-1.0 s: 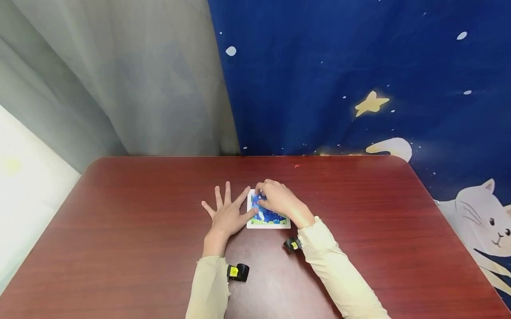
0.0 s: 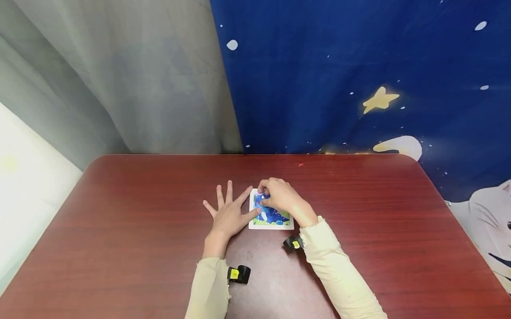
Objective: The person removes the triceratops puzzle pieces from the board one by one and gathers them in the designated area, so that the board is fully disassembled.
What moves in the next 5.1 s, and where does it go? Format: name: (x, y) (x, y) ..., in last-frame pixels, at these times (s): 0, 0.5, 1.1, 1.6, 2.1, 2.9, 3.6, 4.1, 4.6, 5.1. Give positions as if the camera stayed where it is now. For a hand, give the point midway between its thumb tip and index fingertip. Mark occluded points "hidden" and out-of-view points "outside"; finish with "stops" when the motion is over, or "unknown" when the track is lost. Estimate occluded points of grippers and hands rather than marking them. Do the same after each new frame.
blue and white corner puzzle piece: (259, 198) (259, 198) (257, 198) (258, 199) (257, 197) (286, 186) (296, 189) (300, 190) stops
right hand: (255, 199) (254, 199) (255, 199) (256, 201) (254, 199) (283, 187) (295, 191) stops

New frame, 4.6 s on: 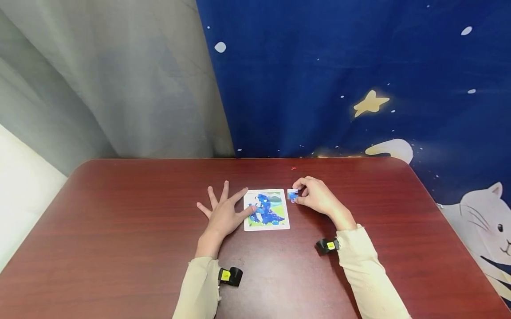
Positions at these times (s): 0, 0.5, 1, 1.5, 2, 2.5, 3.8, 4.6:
right hand: (291, 196) (290, 196) (290, 195) (277, 202) (274, 212) (273, 204) (257, 201) (256, 200)

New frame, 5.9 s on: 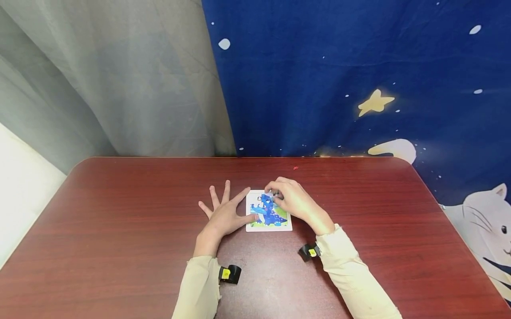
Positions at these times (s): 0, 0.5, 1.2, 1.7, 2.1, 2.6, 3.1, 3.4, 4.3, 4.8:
blue and white edge puzzle piece: (267, 198) (267, 198) (292, 182) (310, 187) (310, 191) stops
right hand: (265, 196) (266, 196) (293, 180) (311, 186) (311, 191) (311, 193) (310, 193) (309, 186) (272, 204) (273, 203)

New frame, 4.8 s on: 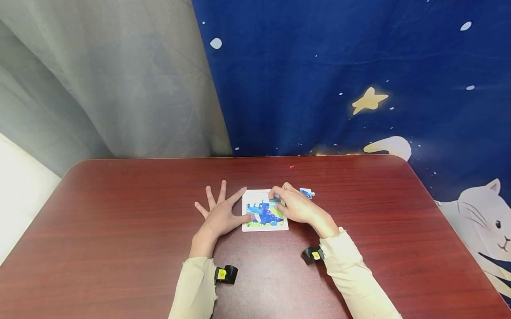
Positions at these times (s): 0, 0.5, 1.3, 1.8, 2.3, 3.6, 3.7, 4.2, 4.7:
green landscape corner puzzle piece: (275, 199) (275, 199) (274, 197) (277, 196) (316, 185) (322, 194) stops
right hand: (269, 203) (268, 203) (268, 201) (275, 193) (314, 184) (320, 195) (320, 195) (320, 191) (293, 187)

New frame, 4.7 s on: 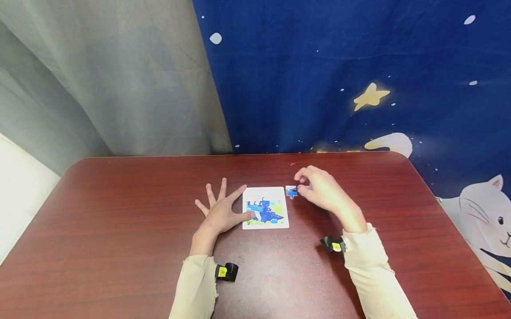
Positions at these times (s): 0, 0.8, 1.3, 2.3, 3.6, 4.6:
light blue edge puzzle piece: (253, 207) (253, 207) (253, 207) (253, 207) (254, 208) (294, 187)
right hand: (294, 184) (253, 210) (253, 210) (254, 209) (255, 205) (296, 188)

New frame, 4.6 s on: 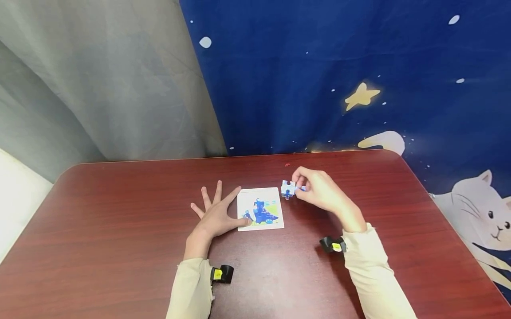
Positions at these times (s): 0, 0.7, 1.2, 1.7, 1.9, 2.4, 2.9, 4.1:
light blue edge puzzle piece: (288, 188) (289, 204) (289, 204) (289, 203) (289, 204) (288, 204) hidden hidden
right hand: (290, 188) (291, 202) (291, 203) (291, 203) (291, 203) (288, 201) (264, 208) (257, 209)

